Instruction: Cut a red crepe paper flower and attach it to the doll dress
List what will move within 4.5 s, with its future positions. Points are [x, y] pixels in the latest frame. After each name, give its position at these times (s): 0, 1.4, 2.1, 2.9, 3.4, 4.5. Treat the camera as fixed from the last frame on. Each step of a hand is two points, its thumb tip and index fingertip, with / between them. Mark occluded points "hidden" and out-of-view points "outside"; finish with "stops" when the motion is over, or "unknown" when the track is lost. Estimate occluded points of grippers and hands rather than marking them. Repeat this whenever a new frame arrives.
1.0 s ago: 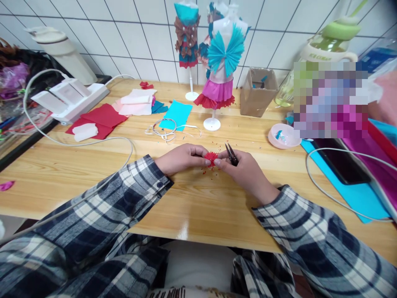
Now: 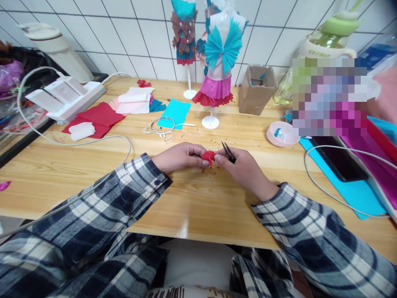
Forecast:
red crepe paper flower: [209, 156] [212, 159] [208, 148] [206, 154] [208, 151] [207, 155]
black thread snips: [229, 153] [228, 156] [216, 163] [216, 168] [215, 166] [214, 170]
left hand: [211, 166]/[213, 165] [213, 163]/[211, 165] [209, 150]/[209, 154] [207, 155]/[209, 158] [207, 152]/[210, 156] [207, 156]/[210, 160]
right hand: [216, 158]/[215, 160] [218, 164]/[219, 163] [216, 153]/[218, 170] [213, 157]/[218, 177] [213, 156]/[218, 174] [210, 160]/[217, 178]

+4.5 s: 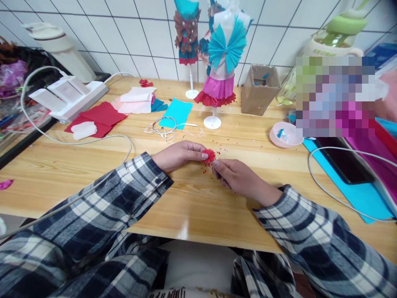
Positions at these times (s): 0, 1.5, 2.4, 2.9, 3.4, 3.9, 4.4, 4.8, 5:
black thread snips: [216, 171] [217, 167] [220, 163] [229, 157] [232, 154] [230, 158] [218, 167] stops
left hand: [209, 157]/[212, 160] [209, 154]/[212, 156] [209, 150]/[210, 152] [213, 160]/[212, 164] [215, 163]/[216, 164] [209, 155]/[214, 156] stops
right hand: [212, 161]/[219, 179] [215, 157]/[218, 174] [218, 154]/[220, 172] [214, 162]/[214, 162] [217, 158]/[218, 162] [227, 147]/[222, 164] [216, 156]/[214, 171] [214, 157]/[217, 172] [214, 157]/[219, 173]

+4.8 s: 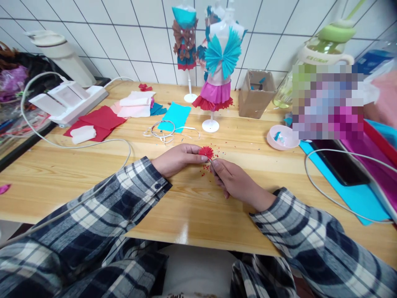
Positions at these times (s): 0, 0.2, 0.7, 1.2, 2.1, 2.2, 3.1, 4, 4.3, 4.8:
red crepe paper flower: [207, 153] [205, 153] [205, 157] [205, 157] [205, 154] [208, 160] [206, 152] [187, 139] stops
black thread snips: [216, 171] [216, 172] [214, 172] [214, 171] [227, 158] [227, 156] [232, 150] [261, 154] stops
left hand: [209, 160]/[212, 161] [208, 160]/[211, 162] [206, 164]/[212, 165] [207, 165]/[212, 166] [208, 162]/[211, 163] [210, 167]/[210, 168] [203, 148]/[201, 154] [185, 138]/[184, 143] stops
right hand: [212, 160]/[215, 175] [212, 160]/[217, 176] [212, 162]/[215, 178] [211, 164]/[217, 180] [215, 160]/[214, 165] [214, 160]/[212, 160] [217, 153]/[219, 154] [209, 170]/[208, 151] [207, 168]/[203, 152] [202, 174]/[200, 156]

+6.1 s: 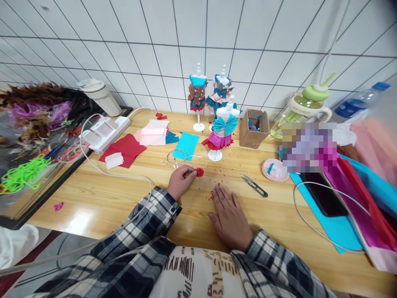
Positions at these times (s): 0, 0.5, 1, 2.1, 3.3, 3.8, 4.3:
red crepe paper flower: [199, 172] [197, 170] [206, 178] [208, 160] [209, 160] [207, 154] [201, 152]
mini mannequin in blue bow and pink skirt dress: [222, 131] [222, 131] [216, 125] stops
left hand: [197, 172]/[196, 174] [195, 169]/[195, 172] [204, 176]/[205, 177] [206, 158]/[209, 159] [207, 159]/[210, 159] [204, 155]/[207, 154] [197, 153]/[199, 153]
right hand: [212, 213]/[213, 191] [222, 155]/[221, 147] [226, 178]/[227, 166] [242, 190]/[246, 174] [205, 200]/[205, 177] [208, 207]/[206, 185] [203, 199]/[206, 200]

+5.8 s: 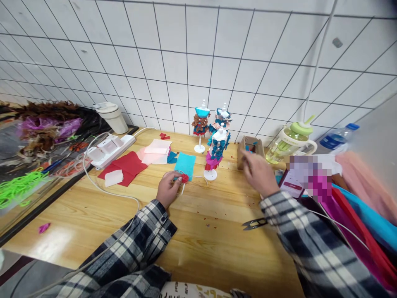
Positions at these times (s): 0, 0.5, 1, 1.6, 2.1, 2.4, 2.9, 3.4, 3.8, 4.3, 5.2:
red crepe paper flower: [184, 178] [189, 181] [186, 180] [188, 180] [186, 182] [197, 188] [217, 204] [215, 202] [215, 203] [214, 205] [216, 207]
left hand: [182, 177]/[183, 178] [187, 180]/[187, 181] [184, 180]/[185, 180] [185, 180]/[186, 181] [184, 180]/[185, 182] [194, 187]/[194, 189] [214, 202]/[213, 206] [215, 204]/[215, 207] [217, 208]/[216, 208] [213, 203]/[212, 204] [215, 206]/[215, 205]
right hand: [245, 164]/[240, 153] [206, 240]/[214, 211] [198, 222]/[195, 205] [240, 169]/[234, 168] [211, 218]/[202, 198] [222, 203]/[223, 188] [221, 204]/[221, 202] [220, 207]/[217, 204] stops

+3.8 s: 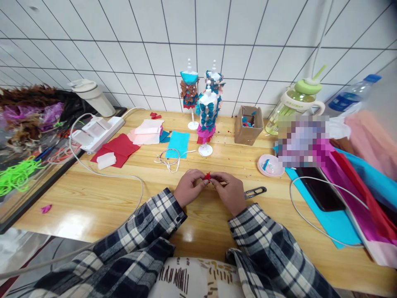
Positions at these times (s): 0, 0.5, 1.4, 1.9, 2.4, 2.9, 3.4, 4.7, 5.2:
left hand: [209, 181]/[209, 181] [206, 177]/[205, 178] [207, 179]/[208, 179] [208, 178]/[207, 179] [208, 178]/[206, 180] [207, 175]/[205, 177] [209, 178]/[207, 179] [203, 179]/[206, 174] [205, 176]/[202, 178]
right hand: [212, 180]/[209, 176] [211, 180]/[210, 178] [211, 180]/[210, 179] [210, 180]/[211, 180] [209, 181]/[209, 181] [209, 182]/[209, 176] [209, 180]/[209, 181] [218, 182]/[212, 186] [216, 180]/[212, 177]

